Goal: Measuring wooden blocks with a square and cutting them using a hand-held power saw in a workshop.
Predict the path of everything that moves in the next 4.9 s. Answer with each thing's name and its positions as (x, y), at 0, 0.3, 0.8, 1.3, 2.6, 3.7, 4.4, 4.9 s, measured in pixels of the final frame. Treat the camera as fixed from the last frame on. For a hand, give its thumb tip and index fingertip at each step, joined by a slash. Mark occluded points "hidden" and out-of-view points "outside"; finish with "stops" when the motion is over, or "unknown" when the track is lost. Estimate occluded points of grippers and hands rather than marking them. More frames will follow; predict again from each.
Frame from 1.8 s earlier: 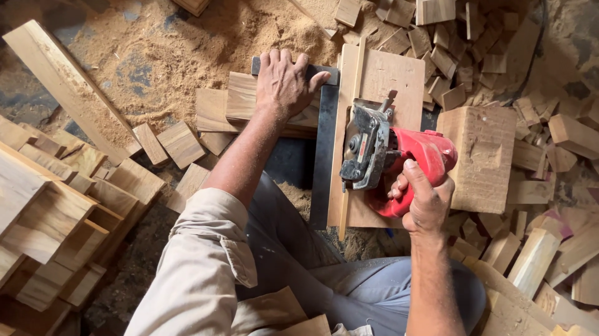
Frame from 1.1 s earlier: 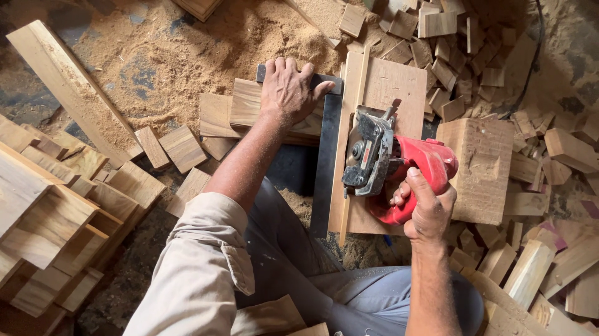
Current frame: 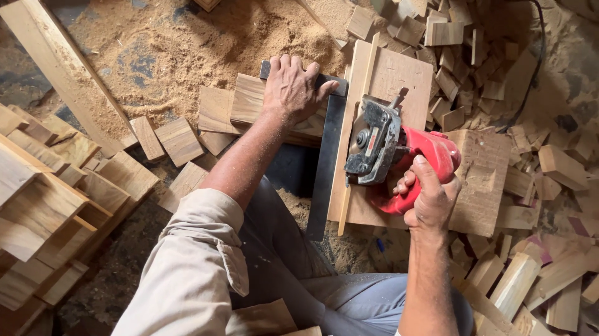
red power saw with wooden base plate: (398, 154) (397, 145) (398, 130) (400, 104) (494, 177) stops
black metal try square: (332, 128) (332, 126) (330, 124) (328, 124) (331, 126) (351, 141) (482, 129) (374, 126)
wooden board with dark crack and knot: (277, 107) (277, 108) (277, 106) (275, 104) (309, 107) (297, 115) (323, 92) (297, 98)
left hand: (336, 84)/(310, 73) (335, 82)/(310, 73) (334, 81)/(308, 73) (332, 79)/(306, 69) (340, 74)/(312, 65) (332, 118)/(328, 79) (302, 105)/(300, 81) (281, 96)/(300, 62)
right hand: (420, 159)/(417, 159) (420, 149)/(423, 138) (422, 131)/(422, 128) (425, 95)/(420, 101) (510, 177)/(561, 176) (332, 182)/(330, 191) (418, 183)/(413, 187) (348, 174)/(345, 182)

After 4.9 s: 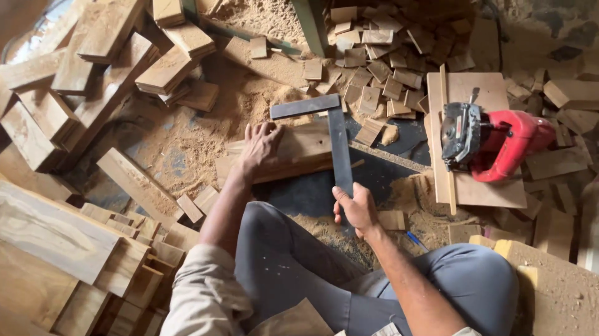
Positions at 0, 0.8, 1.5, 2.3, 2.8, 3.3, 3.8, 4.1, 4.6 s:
red power saw with wooden base plate: (485, 141) (485, 141) (449, 158) (364, 180) (361, 176) (358, 172) (357, 170) (356, 168) (353, 160)
black metal try square: (339, 142) (310, 164) stops
wooden board with dark crack and knot: (290, 147) (287, 154) (283, 157) (275, 162) stops
left hand: (278, 151)/(281, 122) (298, 130)/(286, 119) stops
right hand: (335, 186)/(338, 194) (463, 147)/(502, 138) (463, 146)/(464, 146) (370, 180)/(370, 181) (370, 174)/(369, 174) (367, 170)/(367, 170) (366, 168)/(367, 168) (366, 166)/(366, 166) (364, 157)/(364, 159)

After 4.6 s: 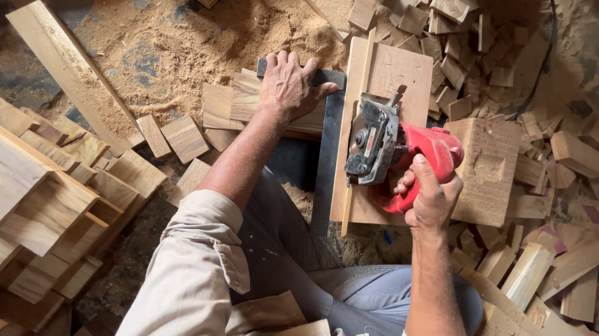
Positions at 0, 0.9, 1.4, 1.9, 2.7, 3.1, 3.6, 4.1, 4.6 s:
red power saw with wooden base plate: (398, 152) (396, 125) (396, 110) (425, 93) (524, 186) (515, 180) stops
black metal try square: (331, 126) (330, 124) (329, 121) (325, 125) (331, 128) (331, 125) (331, 129) (334, 118) (400, 93)
wooden board with dark crack and knot: (290, 109) (288, 105) (287, 103) (289, 103) (316, 106) (315, 104) (308, 106) (304, 98) (295, 80)
left hand: (336, 86)/(310, 65) (333, 81)/(308, 64) (331, 80)/(306, 62) (330, 78)/(304, 61) (342, 80)/(314, 64) (341, 78)/(314, 60) (338, 78)/(310, 62) (338, 73)/(316, 52) (303, 105)/(313, 53)
right hand: (419, 157)/(416, 159) (421, 125)/(422, 123) (421, 105)/(417, 108) (456, 85)/(451, 93) (548, 181)/(544, 178) (514, 165)/(571, 165) (389, 94)/(389, 79) (323, 179)/(326, 181) (364, 143)/(368, 153)

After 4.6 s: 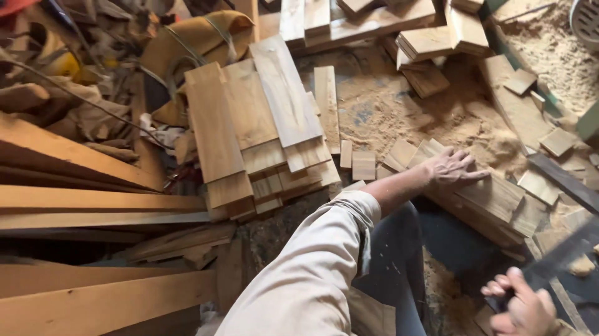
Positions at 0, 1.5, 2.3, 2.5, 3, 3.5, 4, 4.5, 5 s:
black metal try square: (573, 241) (481, 233) (485, 233) (488, 233) (495, 232) (493, 235) (481, 239) (482, 241) (476, 239)
wooden board with dark crack and knot: (468, 182) (230, 75) stops
long pale wooden plank: (326, 109) (326, 109) (326, 109) (326, 109) (333, 103) (375, 84) (348, 98) (354, 104) (354, 104)
smooth tan wooden board: (432, 40) (432, 40) (432, 40) (432, 40) (432, 40) (432, 40) (432, 40) (420, 57) (423, 70)
left hand: (463, 204)/(493, 171) (327, 135)/(321, 122) (417, 172)/(408, 156) (411, 162)/(403, 152) (345, 108)/(315, 95) (370, 80)/(373, 86) (349, 114)/(328, 95) (414, 53)/(382, 53) (401, 72)/(388, 71)
right hand: (510, 268)/(510, 280) (436, 273)/(438, 278) (440, 270)/(444, 276) (441, 269)/(444, 276) (442, 265)/(449, 270) (445, 273)/(451, 276) (442, 274)/(446, 280) (437, 273)/(439, 281) (434, 269)/(437, 276)

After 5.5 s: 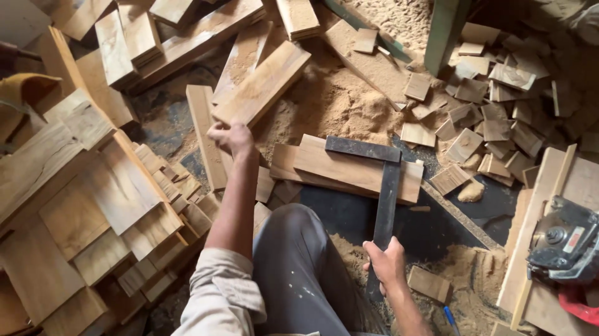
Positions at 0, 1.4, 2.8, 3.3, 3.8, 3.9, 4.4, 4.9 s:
black metal try square: (388, 191) (399, 178) (392, 183) (390, 186) (389, 182) (387, 184) (384, 174) (428, 175)
smooth tan wooden board: (262, 85) (277, 111) stops
wide pale board with sawdust patch: (241, 62) (249, 55) (253, 123) (245, 118) stops
dusty light brown wooden board: (368, 62) (368, 62) (368, 62) (378, 43) (373, 18) outside (288, 10) (266, 88)
left hand: (235, 125)/(221, 125) (247, 82)/(235, 81) (257, 98)/(246, 93) (405, 79)/(420, 66) (362, 39)/outside (365, 5)/outside (300, 35)/outside (301, 109)/(311, 57)
right hand: (366, 241)/(373, 244) (377, 226)/(383, 226) (369, 235)/(374, 236) (363, 238)/(368, 241) (363, 234)/(367, 237) (362, 233)/(366, 236) (364, 224)/(368, 226) (390, 213)/(394, 213)

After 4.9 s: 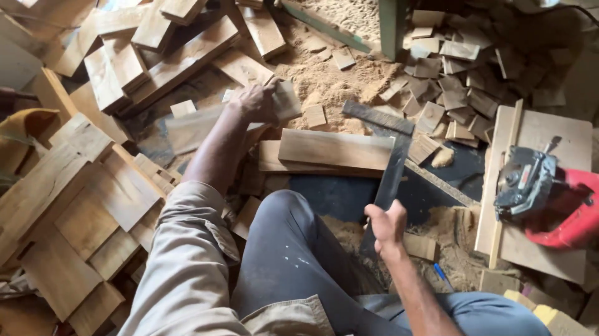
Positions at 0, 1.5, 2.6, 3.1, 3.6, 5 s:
red power saw with wooden base plate: (545, 196) (545, 196) (545, 196) (552, 205) (521, 207) (414, 199)
black metal try square: (394, 166) (415, 162) (363, 170) (362, 176) (356, 178) (357, 173)
dusty light brown wooden board: (234, 117) (337, 150) (332, 154) (330, 158) (323, 158) (315, 156)
left hand: (272, 130)/(273, 86) (320, 172)/(326, 129) (351, 137)/(332, 126) (355, 139)/(335, 128) (350, 139)/(326, 127) (352, 139)/(328, 126)
right hand: (369, 208)/(373, 207) (383, 211)/(390, 209) (354, 211)/(365, 208) (591, 196)/outside (539, 195)/(540, 198) (421, 201)/(422, 200)

